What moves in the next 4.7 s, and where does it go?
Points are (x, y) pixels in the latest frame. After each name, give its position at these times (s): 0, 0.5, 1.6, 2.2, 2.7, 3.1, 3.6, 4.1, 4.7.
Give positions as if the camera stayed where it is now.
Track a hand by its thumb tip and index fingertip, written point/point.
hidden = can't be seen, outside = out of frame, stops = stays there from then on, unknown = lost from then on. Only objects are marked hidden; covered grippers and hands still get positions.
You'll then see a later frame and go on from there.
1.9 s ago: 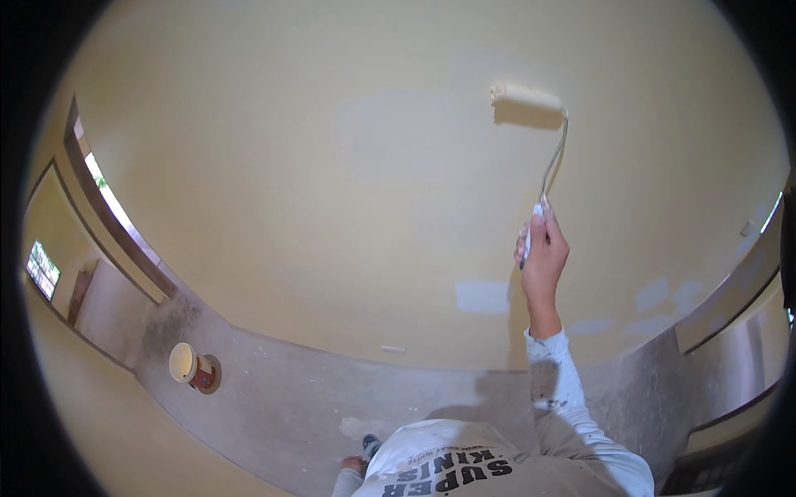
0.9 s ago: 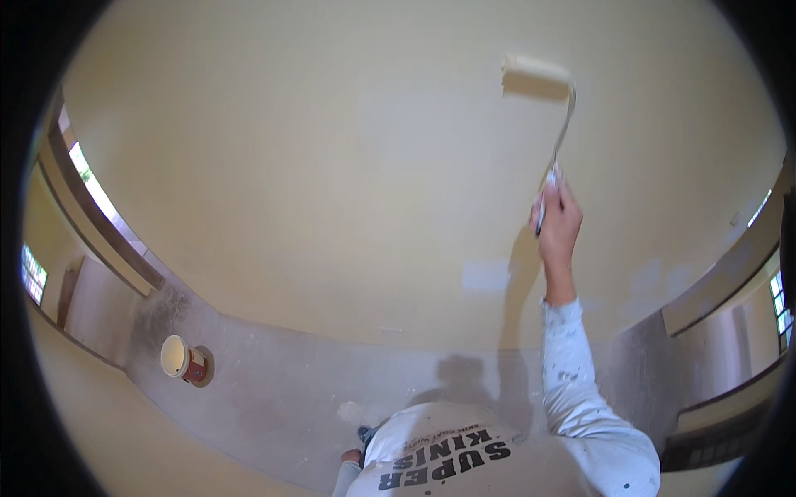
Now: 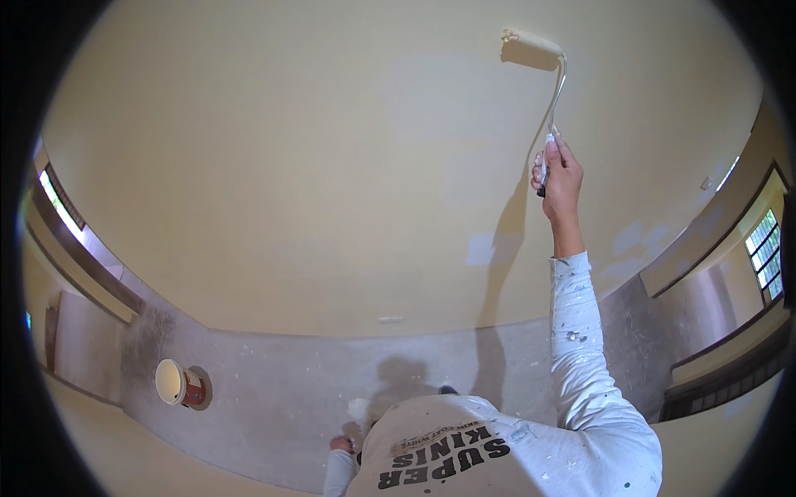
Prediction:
small paint roller: (557, 96) (581, 100) (584, 134) (568, 125) (549, 169) (427, 248) (362, 305) (314, 347) (216, 332)
left hand: (349, 436)/(352, 436) (355, 449)/(354, 446) (370, 438)/(367, 442) (376, 436)/(372, 443) (368, 448)/(364, 451) (350, 463)/(350, 463) (420, 484)/(416, 486) outside outside
right hand: (551, 145)/(547, 131) (575, 145)/(573, 131) (576, 177)/(576, 165) (561, 173)/(560, 159) (541, 214)/(542, 201) (435, 304)/(434, 285) (401, 340)/(386, 323) (364, 384)/(346, 366) (265, 389)/(264, 353)

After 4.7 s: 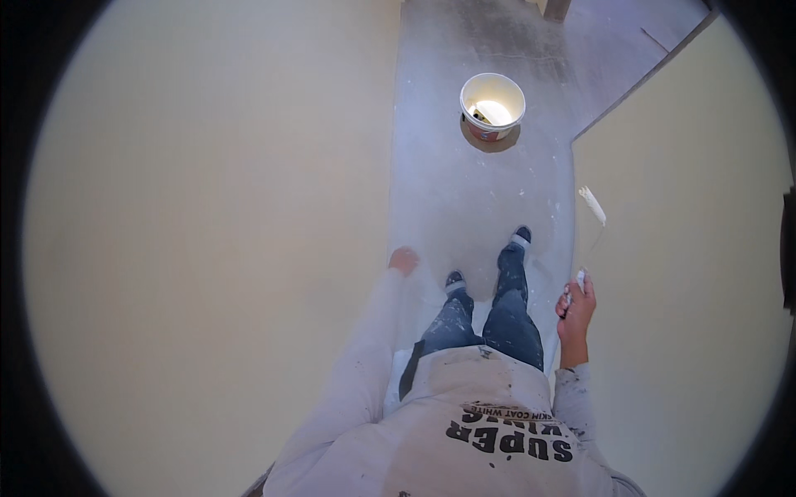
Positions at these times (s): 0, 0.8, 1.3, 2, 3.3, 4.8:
small paint roller: (593, 246) (582, 295) (583, 299) (558, 255) (545, 252) (541, 258)
red and white paint bucket: (493, 107) (493, 107) (492, 123) (526, 230) (540, 246) (540, 246)
left hand: (417, 258)/(417, 253) (472, 160)/(474, 168) (477, 137)/(484, 143) (516, 266)/(525, 267) (479, 300)/(468, 285) (477, 302)/(465, 286)
right hand: (574, 282)/(583, 270) (563, 316)/(568, 314) (564, 313)/(568, 315) (555, 280)/(555, 274) (540, 260)/(537, 263) (540, 270)/(537, 271)

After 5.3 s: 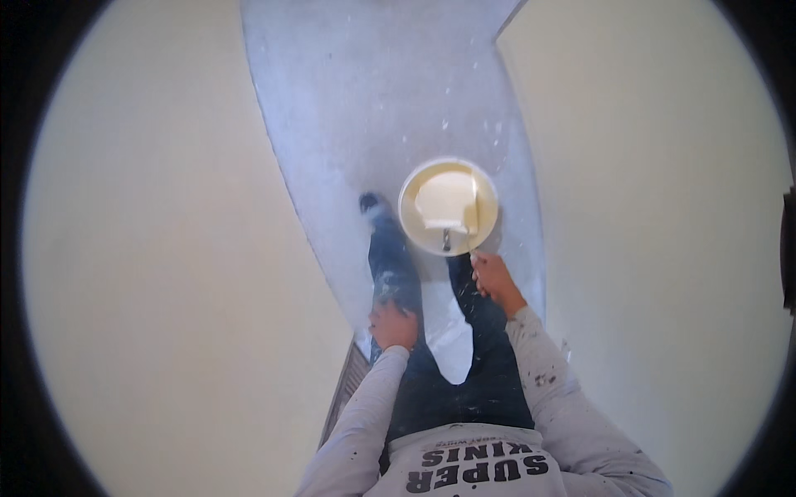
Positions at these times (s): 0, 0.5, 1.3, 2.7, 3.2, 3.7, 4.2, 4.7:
small paint roller: (468, 241) (540, 331) (559, 441) (578, 455) (576, 444) (576, 450) (580, 456) (584, 466)
left hand: (409, 313)/(390, 301) (382, 287)/(381, 280) (385, 267)/(385, 264) (432, 402)/(432, 393) (396, 423)/(397, 414) (406, 420)/(406, 413) (407, 427)/(405, 422) (403, 425)/(404, 419)
right hand: (473, 260)/(467, 259) (544, 381)/(538, 361) (522, 459)/(528, 446) (557, 458)/(562, 453) (555, 447)/(560, 442) (556, 452)/(560, 447) (560, 457)/(565, 452) (564, 467)/(570, 461)

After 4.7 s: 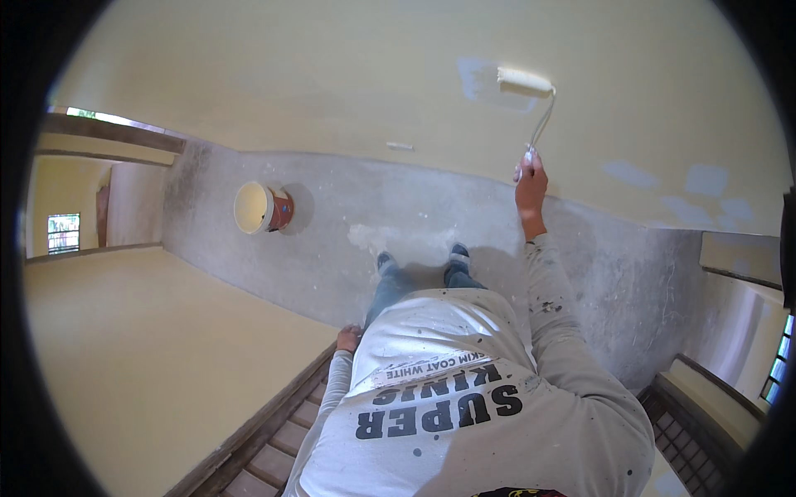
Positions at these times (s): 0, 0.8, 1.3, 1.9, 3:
small paint roller: (542, 121) (538, 138) (541, 146) (541, 134) (524, 133)
left hand: (361, 334)/(362, 329) (363, 321)/(361, 317) (369, 325)/(368, 319) (376, 320)/(377, 317) (378, 340)/(380, 339)
right hand: (527, 158)/(524, 148) (523, 172)/(521, 163) (527, 180)/(525, 171) (525, 170)/(525, 161) (507, 173)/(507, 164)

